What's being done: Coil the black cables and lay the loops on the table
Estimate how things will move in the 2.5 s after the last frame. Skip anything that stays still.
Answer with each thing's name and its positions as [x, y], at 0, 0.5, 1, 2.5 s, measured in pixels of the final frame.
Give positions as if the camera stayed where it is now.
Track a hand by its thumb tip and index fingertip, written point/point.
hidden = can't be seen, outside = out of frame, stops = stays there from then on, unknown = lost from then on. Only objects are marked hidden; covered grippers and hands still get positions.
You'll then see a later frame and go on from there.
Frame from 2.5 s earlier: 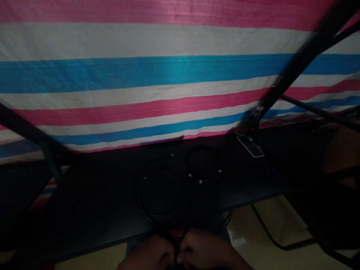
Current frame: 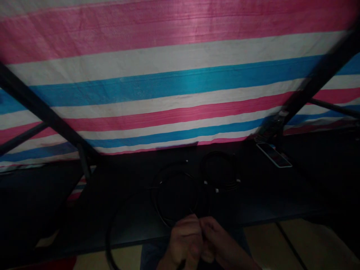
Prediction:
black cable with metal plugs: [155, 236] [170, 230] [181, 208] [196, 222]
left hand: [196, 256]/[194, 262] [223, 258]/[213, 214] outside/[217, 261] [191, 219]/[185, 222]
right hand: [202, 221]/[195, 230] [203, 212]/[200, 215] [204, 195]/[198, 197] [209, 216]/[213, 232]

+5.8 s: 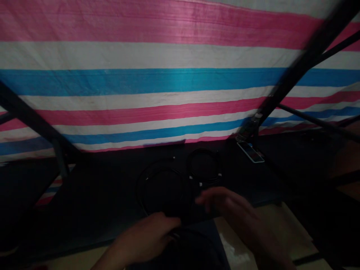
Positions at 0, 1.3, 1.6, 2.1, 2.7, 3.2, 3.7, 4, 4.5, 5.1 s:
black cable with metal plugs: [190, 238] [204, 170] [208, 163] [205, 165] stops
black cable with metal plugs: [164, 189] [164, 189] [164, 189] [164, 189] [164, 189] [158, 194] [159, 194] [162, 193] [164, 192] [165, 193]
left hand: [172, 239]/[184, 240] [191, 159]/[186, 161] [196, 158]/[192, 153] [192, 164]/[194, 162] [172, 182]/[171, 174] [142, 194]/[136, 186] [142, 189]/[143, 180] [147, 181]/[145, 173] [151, 173]/[152, 172] [156, 163]/[158, 168]

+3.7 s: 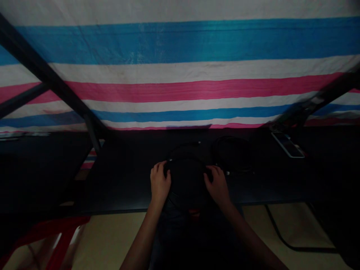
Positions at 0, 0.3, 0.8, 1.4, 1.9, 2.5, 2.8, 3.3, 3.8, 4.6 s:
black cable with metal plugs: [187, 177] [189, 177] [192, 176] [195, 177] [191, 178] [191, 178] [190, 178] [193, 181] [215, 167] [245, 184]
left hand: [168, 170]/[168, 162] [171, 163]/[169, 155] [176, 156]/[176, 155] [183, 147]/[184, 151] [179, 154]/[180, 152] [176, 160]/[171, 153] [180, 153]/[179, 146] [184, 150]/[184, 149] [204, 156]/[204, 151] [220, 154]/[208, 168]
right hand: [206, 173]/[206, 167] [207, 173]/[205, 167] [209, 173]/[207, 168] [210, 173]/[207, 166] [209, 173]/[207, 166] [209, 173]/[205, 170] [206, 178]/[201, 174] [213, 174]/[208, 171] [211, 156]/[207, 159] [239, 159]/[243, 172]

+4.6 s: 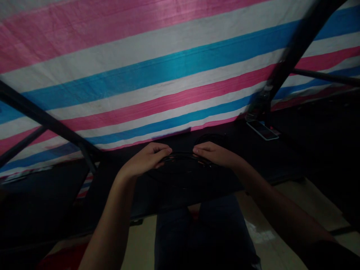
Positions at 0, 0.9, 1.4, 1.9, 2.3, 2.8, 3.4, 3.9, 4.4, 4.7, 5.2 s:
black cable with metal plugs: [181, 167] [172, 176] [176, 175] [164, 175] [168, 184] [171, 179] [184, 168] [174, 184] [171, 195] [177, 196] [173, 172]
left hand: [173, 150]/[167, 163] [163, 147]/[164, 155] [168, 151]/[163, 164] [131, 145]/[143, 155] [129, 158]/[136, 171] [134, 170]/[138, 179] [183, 150]/[184, 147] [192, 179]/[181, 178] [177, 176]/[170, 184] [179, 177]/[173, 185] [162, 161]/[158, 172]
right hand: [192, 151]/[200, 161] [194, 163]/[206, 172] [190, 175]/[200, 185] [185, 169]/[191, 189] [213, 164]/[213, 181] [220, 155]/[219, 169] [202, 163]/[199, 175] [207, 191]/[213, 202] [249, 214]/[254, 227] [247, 221]/[252, 233] [247, 208]/[254, 225]

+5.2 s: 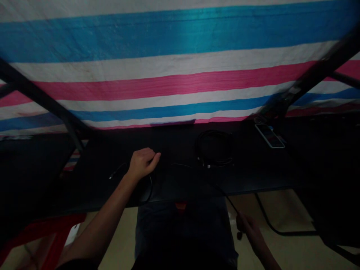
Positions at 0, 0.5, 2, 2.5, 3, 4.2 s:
black cable with metal plugs: [169, 167] [164, 183] [169, 179] [170, 177] [166, 180] [170, 194]
left hand: [159, 155]/[153, 166] [136, 141]/[132, 156] [126, 130]/[122, 148] [126, 126]/[122, 146] [102, 123]/[105, 144] [160, 163]/[152, 183]
right hand: [238, 212]/[240, 227] [241, 234]/[243, 239] [229, 226]/[230, 227] [235, 224]/[232, 234] [237, 218]/[234, 226] [184, 207]/[176, 215]

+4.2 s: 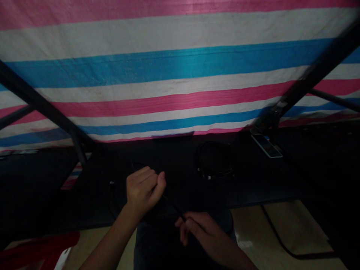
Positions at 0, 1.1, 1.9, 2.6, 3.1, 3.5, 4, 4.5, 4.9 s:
black cable with metal plugs: [172, 205] [191, 216] [179, 226] [181, 239] [186, 243] [183, 255] [182, 239] [186, 232] [191, 232]
left hand: [162, 173]/[155, 193] [174, 206]/[166, 218] [174, 263]/[185, 266] [169, 252]/[182, 255] [173, 251]/[186, 254] [172, 258]/[184, 263] [150, 243]/[159, 250] [174, 233]/[179, 236] [175, 232]/[181, 242]
right hand: [186, 219]/[178, 229] [210, 212]/[224, 226] [211, 264]/outside [196, 247]/[200, 260] [199, 245]/[202, 254] [191, 258]/[191, 268] [206, 232]/[216, 246] [195, 237]/[198, 245] [205, 233]/[208, 245]

